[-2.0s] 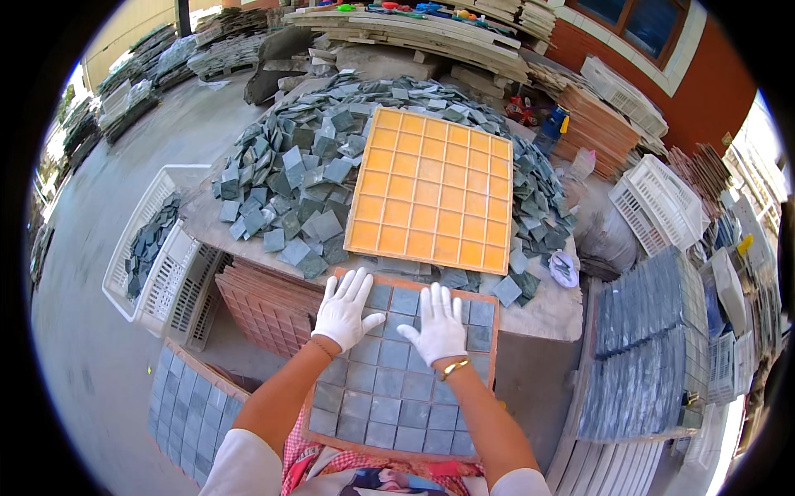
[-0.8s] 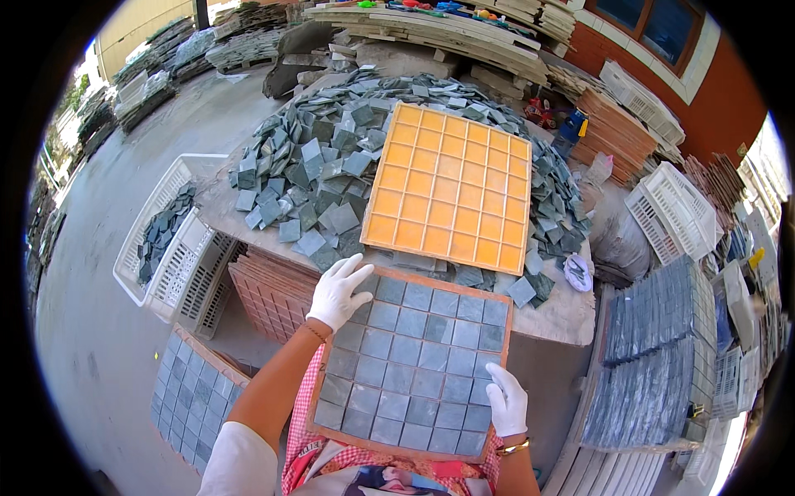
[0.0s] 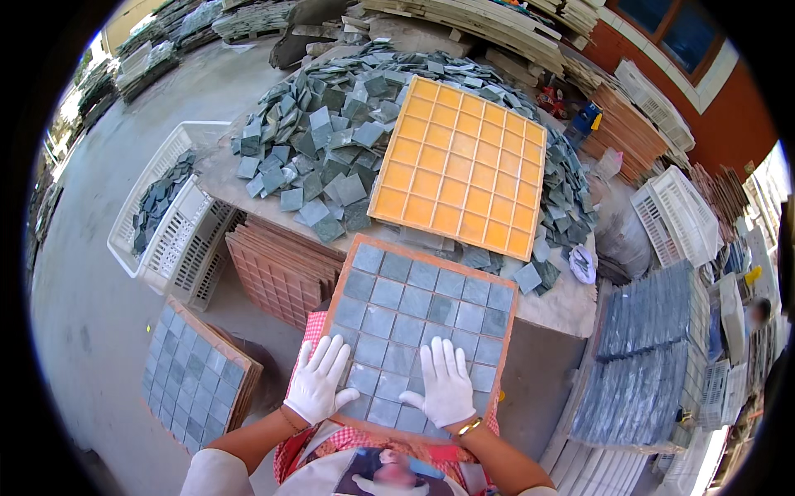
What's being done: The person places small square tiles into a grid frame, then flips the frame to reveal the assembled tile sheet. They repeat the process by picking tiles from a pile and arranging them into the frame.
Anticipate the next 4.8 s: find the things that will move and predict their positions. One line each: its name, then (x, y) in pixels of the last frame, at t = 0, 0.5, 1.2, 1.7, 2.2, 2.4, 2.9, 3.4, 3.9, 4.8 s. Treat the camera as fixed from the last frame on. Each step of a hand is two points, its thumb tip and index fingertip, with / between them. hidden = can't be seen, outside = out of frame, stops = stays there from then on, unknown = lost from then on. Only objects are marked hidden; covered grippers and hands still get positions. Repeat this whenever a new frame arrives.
left hand: (357, 393)/(345, 347) (370, 362)/(365, 321) (376, 389)/(377, 347) (352, 401)/(341, 355) (351, 403)/(330, 359) (348, 402)/(331, 357) (357, 422)/(364, 393) (360, 421)/(365, 394) (358, 417)/(365, 394) (371, 361)/(366, 331)
right hand: (403, 393)/(426, 346) (375, 365)/(391, 321) (391, 430)/(408, 380) (384, 407)/(391, 361) (446, 432)/(470, 393) (442, 434)/(467, 393) (396, 358)/(396, 341) (398, 361)/(405, 337) (385, 364)/(388, 343) (390, 268)/(392, 246)

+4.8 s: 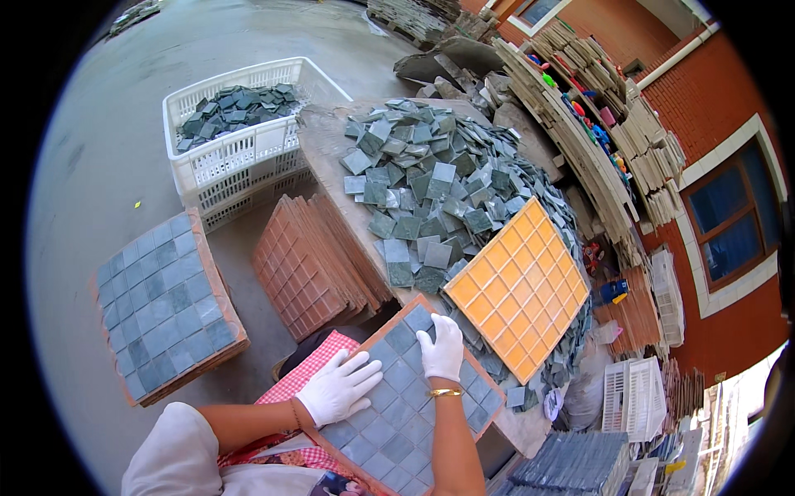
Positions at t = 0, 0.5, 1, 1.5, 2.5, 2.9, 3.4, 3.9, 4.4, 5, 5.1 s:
right hand: (420, 334)/(433, 318) (415, 330)/(432, 313) (434, 327)/(445, 314) (411, 332)/(428, 318) (416, 321)/(430, 307) (416, 335)/(422, 314) (420, 329)/(430, 314) (409, 326)/(428, 318) (405, 327)/(431, 317) (401, 305)/(421, 303) (405, 303)/(420, 304)

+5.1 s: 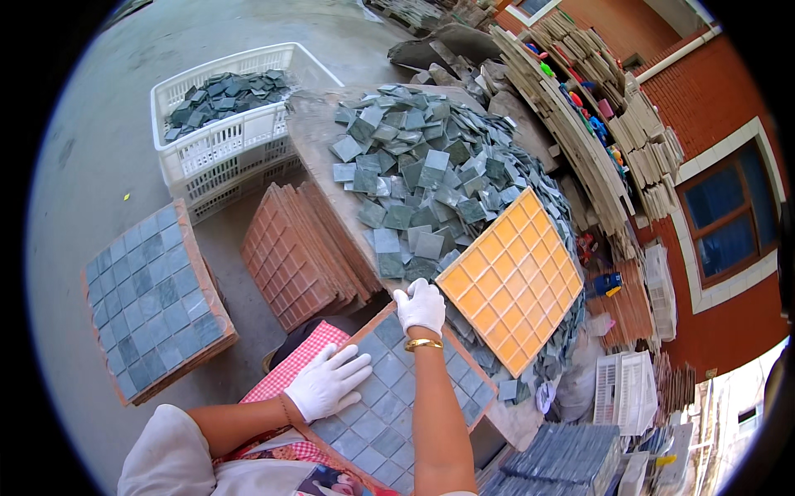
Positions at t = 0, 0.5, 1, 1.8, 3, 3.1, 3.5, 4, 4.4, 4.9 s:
right hand: (395, 293)/(411, 294) (406, 291)/(412, 295) (407, 294)/(411, 295) (408, 295)/(412, 295) (401, 310)/(402, 308) (402, 312)/(403, 310) (392, 317)/(397, 313) (372, 303)/(387, 306) (375, 308)/(389, 310) (394, 313)/(421, 287)

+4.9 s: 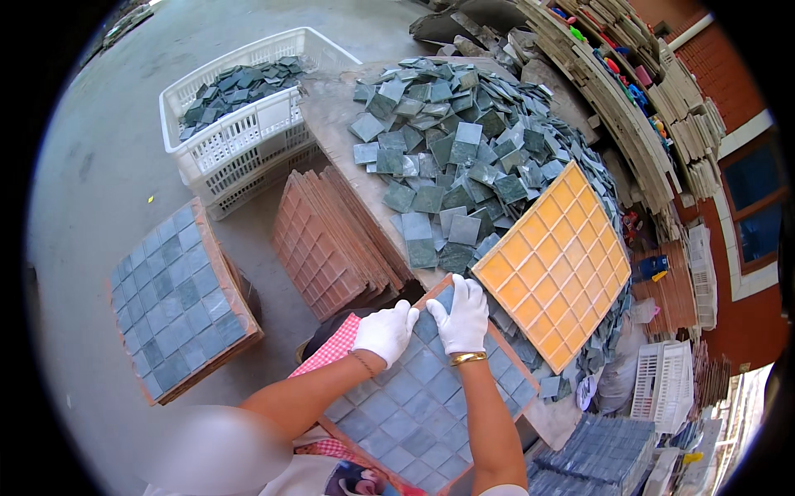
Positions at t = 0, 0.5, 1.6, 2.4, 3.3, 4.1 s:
small gray-green square tile: (446, 300) (458, 296) (426, 394) (425, 401) (386, 323) hidden
left hand: (416, 312)/(401, 316) (418, 313)/(402, 317) (416, 392)/(428, 374) (413, 401)/(422, 394) (371, 320)/(376, 326) (384, 371)/(398, 332)
right hand: (428, 304)/(457, 276) (448, 287)/(460, 283) (433, 408)/(437, 387) (456, 405)/(453, 392) (446, 400)/(448, 390) (529, 391)/(550, 389)

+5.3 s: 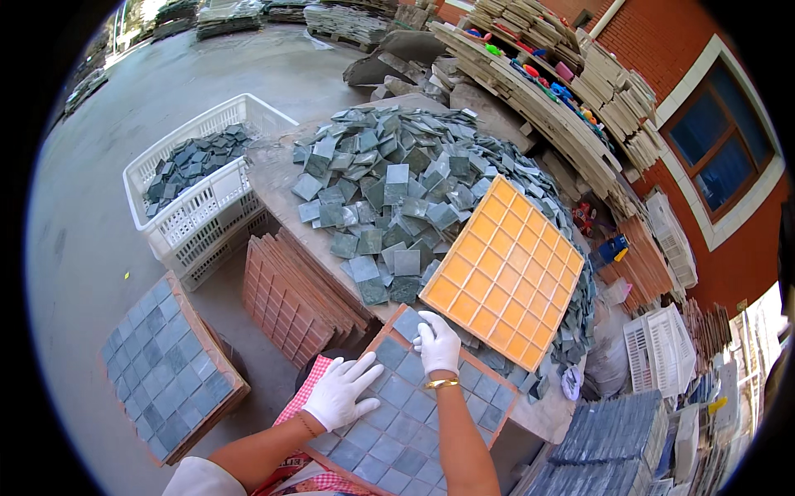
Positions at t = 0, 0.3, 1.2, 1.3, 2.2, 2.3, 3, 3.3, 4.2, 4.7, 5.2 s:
small gray-green square tile: (411, 325) (401, 360) (371, 418) (369, 418) (405, 331) stops
left hand: (377, 404)/(379, 368) (371, 395)/(366, 359) (355, 402)/(370, 407) (361, 404)/(371, 410) (352, 398)/(355, 392) (353, 399)/(356, 393) (347, 396)/(352, 391) (347, 400)/(349, 392) (323, 394)/(331, 390) (324, 395)/(330, 391) (299, 376)/(304, 373)
right hand: (421, 327)/(419, 315) (417, 368)/(416, 359) (386, 434)/(385, 431) (384, 436)/(382, 432) (414, 331)/(418, 322) (411, 335)/(418, 324) (401, 342)/(402, 330) (420, 365)/(442, 335) (458, 421)/(491, 398) (436, 434)/(466, 402) (442, 494)/(456, 478)

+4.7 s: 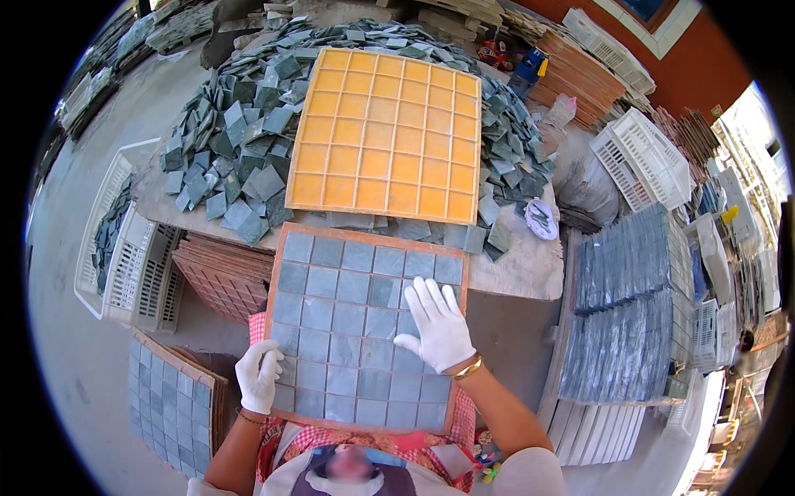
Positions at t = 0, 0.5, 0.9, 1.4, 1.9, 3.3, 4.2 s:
terracotta grid frame filled with tiles: (361, 335) (361, 335) (360, 340) (285, 360) (171, 418) (169, 412) (166, 400)
small gray-green square tile: (298, 247) (298, 247) (303, 249) (212, 289) (126, 437) hidden hidden
left hand: (269, 354)/(276, 347) (245, 348)/(252, 342) (276, 349)/(284, 349) (230, 388)/(248, 395) (182, 476)/(186, 469) (221, 396)/(208, 376) (223, 391)/(210, 379)
right hand: (400, 342)/(412, 294) (443, 407)/(449, 384) (463, 379)/(463, 376) (421, 371)/(425, 362) (202, 378)/(204, 361) (234, 308)/(223, 308) (394, 215)/(377, 218)

